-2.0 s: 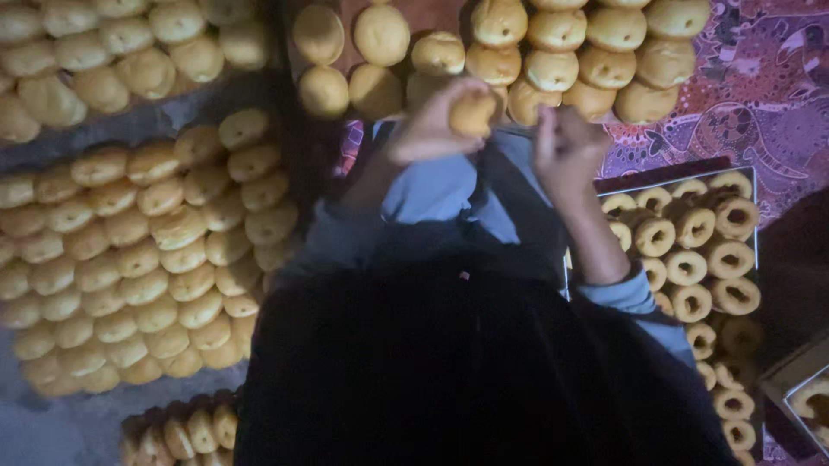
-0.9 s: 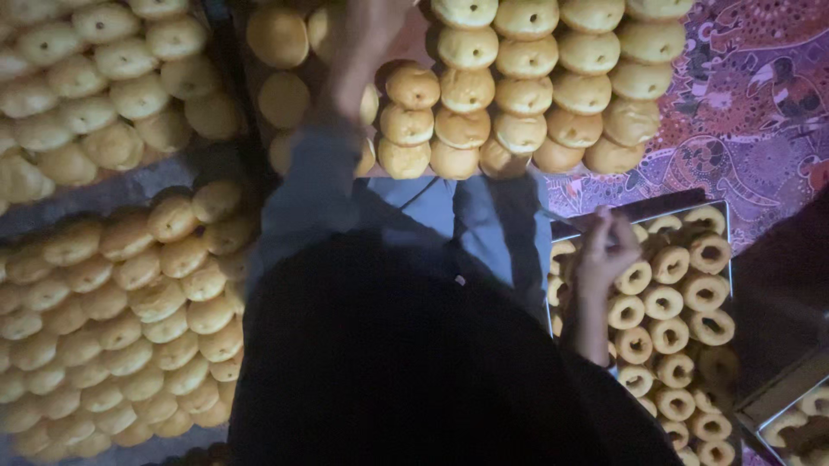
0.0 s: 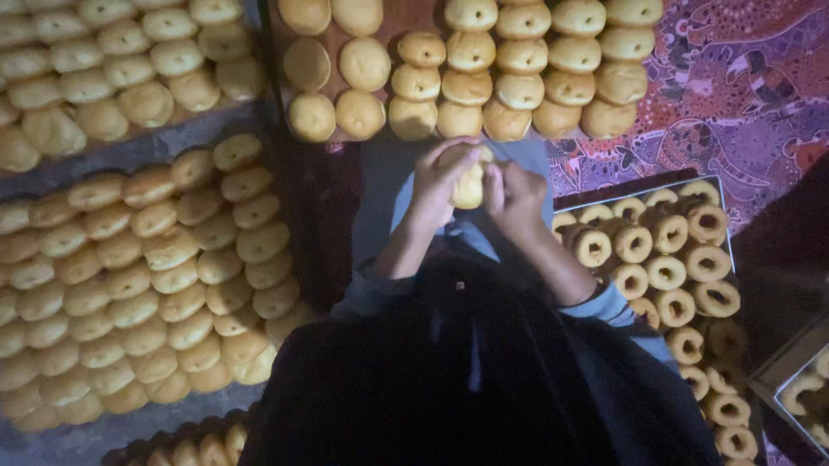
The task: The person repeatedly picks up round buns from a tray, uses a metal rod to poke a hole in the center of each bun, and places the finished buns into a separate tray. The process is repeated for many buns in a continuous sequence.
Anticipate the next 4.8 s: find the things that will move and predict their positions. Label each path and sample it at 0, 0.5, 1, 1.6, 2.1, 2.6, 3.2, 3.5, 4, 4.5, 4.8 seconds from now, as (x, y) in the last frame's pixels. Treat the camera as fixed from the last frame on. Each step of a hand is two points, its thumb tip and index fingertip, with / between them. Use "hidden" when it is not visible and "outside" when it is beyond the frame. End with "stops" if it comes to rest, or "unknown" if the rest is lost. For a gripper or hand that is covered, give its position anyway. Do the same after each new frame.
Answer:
thin metal rod: (490, 166) (472, 160) (457, 154) (547, 138) (567, 149) (536, 164) (508, 164) (495, 172) (494, 160) (493, 149) (493, 144)
round golden bun: (466, 181) (470, 183) (454, 186) (406, 13) (417, 15) stops
round golden bun: hidden hidden hidden hidden hidden outside (468, 151) (468, 189) (490, 177) (490, 173) (479, 175)
left hand: (478, 152)/(480, 140) (467, 165)/(468, 156) (454, 166)/(451, 155) (402, 43)/outside outside outside (452, 129)/(463, 113) (480, 165)/(486, 151) (476, 155)/(481, 143) (476, 148)/(480, 138) (468, 143)/(476, 137)
right hand: (492, 164)/(492, 173) (497, 156)/(501, 173) (474, 154)/(476, 166) (581, 116)/(569, 132) (599, 133)/(588, 150) (565, 147)/(556, 167) (541, 159)/(541, 168) (494, 174)/(499, 178) (535, 153)/(532, 170) (531, 143)/(531, 164) (491, 144)/(494, 155)

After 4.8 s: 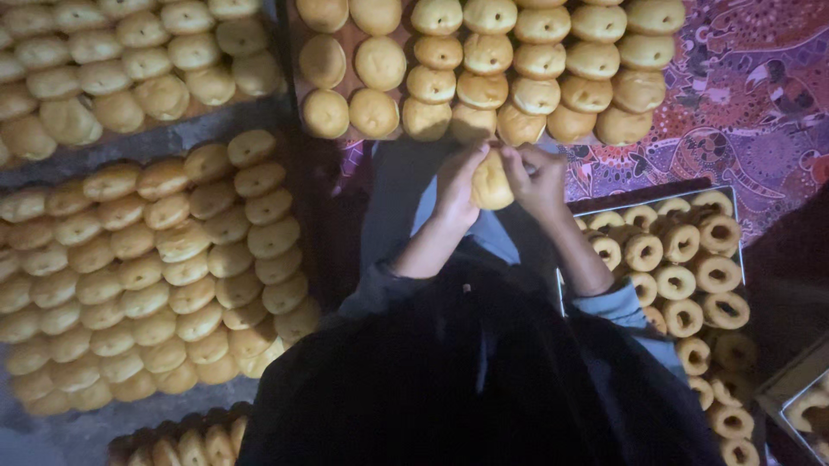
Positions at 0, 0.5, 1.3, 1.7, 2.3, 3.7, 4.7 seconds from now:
thin metal rod: (508, 150) (540, 118) (549, 148) (552, 157) (590, 158) (493, 201) (462, 171)
reddish-brown tray of buns: (482, 57) (482, 57) (482, 57) (477, 33) (485, 61) (466, 84) (466, 84)
round golden bun: (491, 180) (497, 102) outside outside outside hidden hidden
round golden bun: (374, 113) (374, 113) (374, 113) (374, 113) (374, 113) (456, 195) (446, 201)
left hand: (483, 148)/(490, 142) (501, 127)/(505, 72) (359, 21)/outside (312, 81)/(306, 72) (333, 134)/(314, 122) (456, 172)/(461, 159) (445, 174)/(453, 165)
right hand: (506, 150)/(508, 161) (577, 96)/(571, 111) (618, 163)/(607, 168) (582, 152)/(575, 156) (600, 151)/(595, 162) (499, 182)/(500, 193) (469, 173)/(472, 188)

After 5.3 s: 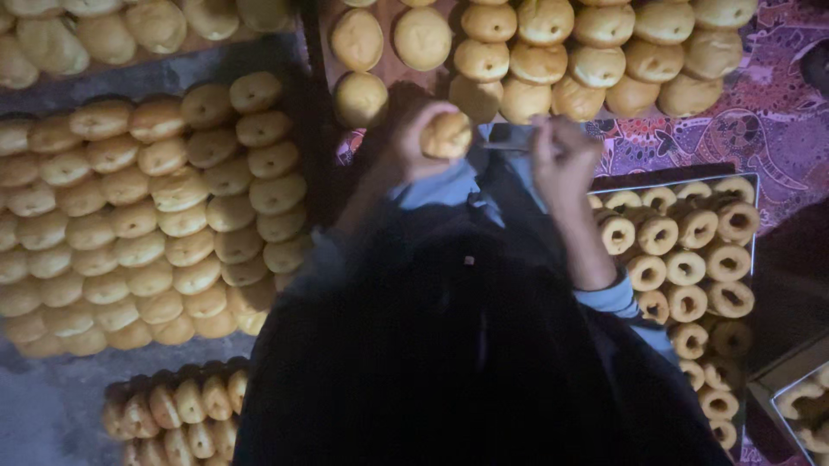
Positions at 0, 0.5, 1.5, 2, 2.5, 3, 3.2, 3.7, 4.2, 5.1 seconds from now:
thin metal rod: (505, 146) (570, 164) (500, 156) (505, 160) (510, 164) (496, 148) (490, 142) (584, 170) (560, 178) (504, 177)
round golden bun: (446, 135) (422, 100) stops
round golden bun: (422, 39) (422, 39) (431, 129) (472, 166) (485, 166) (471, 150) (461, 137) (434, 61) (421, 64) (421, 64)
round golden bun: outside outside outside outside outside outside outside outside (425, 27) (463, 166)
left hand: (458, 161)/(457, 108) (421, 128)/(418, 74) (407, 108)/(428, 96) (484, 148)/(484, 131) (471, 144)/(469, 130) (486, 157)/(471, 123) (473, 171)/(471, 117) (430, 73)/(440, 34) unknown
right hand: (543, 121)/(536, 122) (608, 144)/(596, 163) (533, 148)/(529, 160) (499, 159)/(501, 168) (531, 145)/(526, 160) (502, 128)/(504, 139) (513, 125)/(514, 135) (627, 154)/(613, 169) (599, 161)/(586, 180) (542, 171)/(538, 180)

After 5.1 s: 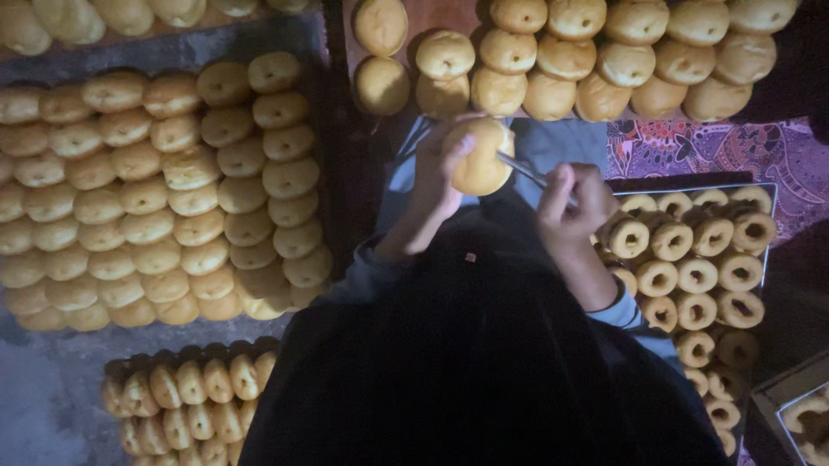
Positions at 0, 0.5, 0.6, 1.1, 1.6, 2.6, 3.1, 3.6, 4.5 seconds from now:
thin metal rod: (523, 170) (513, 146) (516, 144) (527, 134) (537, 124) (595, 148) (569, 155) (534, 163) hidden
round golden bun: (481, 157) (488, 175) (490, 167) (486, 168) (468, 91) (443, 12) stops
round golden bun: hidden hidden hidden hidden hidden outside (490, 65) (509, 145) (496, 148)
left hand: (472, 141)/(482, 120) (490, 139)/(498, 130) (488, 134)/(496, 128) (484, 138)/(492, 130) (468, 129)/(474, 64) outside (472, 51)/(482, 28) (514, 127)/(517, 103) (491, 112)/(495, 109)
right hand: (563, 165)/(558, 174) (527, 149)/(527, 166) (528, 142)/(528, 161) (506, 133)/(510, 147) (577, 99)/(568, 119) (636, 136)/(620, 157) (612, 121)/(594, 138) (560, 145)/(553, 154) (521, 114)/(518, 124)

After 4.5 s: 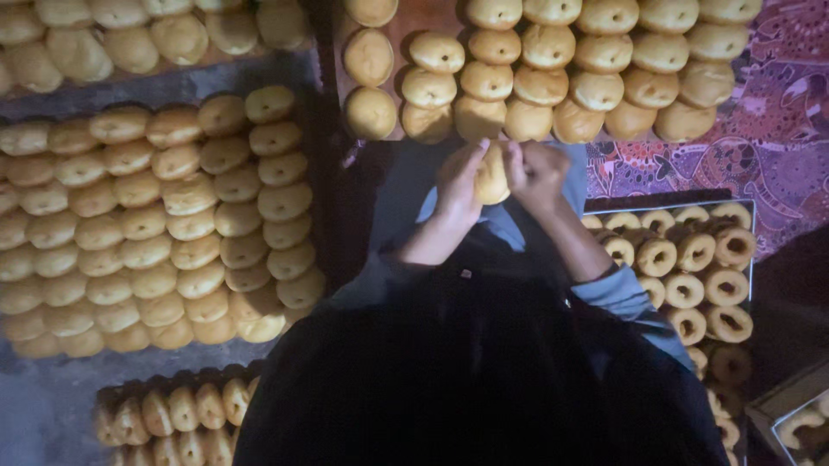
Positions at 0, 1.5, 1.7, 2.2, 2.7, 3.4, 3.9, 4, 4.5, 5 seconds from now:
thin metal rod: hidden (595, 165) (558, 162) (541, 172) (524, 193) (551, 160) (570, 138) (602, 151) (596, 181) (476, 192)
round golden bun: (490, 175) (443, 25) stops
round golden bun: hidden outside outside (490, 151) (497, 210) (480, 180) (464, 43) outside outside hidden
round golden bun: (370, 113) (370, 113) (370, 113) (370, 113) (370, 113) (370, 113) (370, 113) (370, 113) (370, 113) (390, 136)
left hand: (484, 142)/(488, 139) outside outside (482, 137)/(497, 107) (501, 175)/(510, 164) (474, 159)/(477, 147) (461, 71)/(472, 23) (442, 19)/outside (391, 23)/outside (395, 140)/(369, 123)
right hand: (513, 144)/(510, 153) (636, 153)/(620, 171) (595, 145)/(584, 162) (593, 169)/(579, 179) (538, 184)/(538, 199) (503, 155)/(502, 163) (615, 123)/(598, 141) (645, 133)/(623, 153) (638, 167)/(616, 184) (508, 171)/(506, 191)

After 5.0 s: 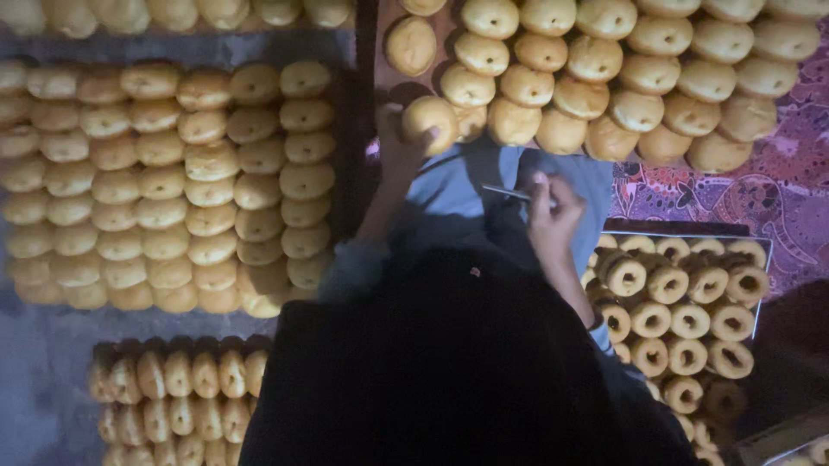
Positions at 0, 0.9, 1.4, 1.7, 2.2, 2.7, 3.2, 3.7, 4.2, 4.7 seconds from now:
thin metal rod: (508, 193) (516, 181) (521, 174) (530, 172) (546, 168) (608, 194) (611, 190) (510, 183) hidden hidden
round golden bun: (429, 124) (485, 221) (485, 228) (487, 216) (447, 173) (417, 112) (412, 119) stops
round golden bun: (411, 45) (411, 45) (411, 45) (411, 45) (411, 45) (411, 45) (422, 39) (438, 144) (482, 188) (485, 185)
left hand: (431, 129)/(407, 108) (490, 169)/(498, 156) (503, 177)/(512, 169) (497, 166)/(503, 159) (465, 174)/(465, 132) (415, 121)/(423, 90) (428, 64)/(395, 32) (408, 122)/(440, 116) (495, 173)/(496, 154) (479, 161)/(484, 154)
right hand: (544, 176)/(538, 195) (528, 186)/(525, 199) (534, 184)/(530, 200) (532, 168)/(531, 180) (583, 154)/(576, 168) (658, 179)/(640, 199) (656, 176)/(637, 196) (551, 171)/(542, 185) (508, 177)/(509, 187) (504, 164)/(507, 183)

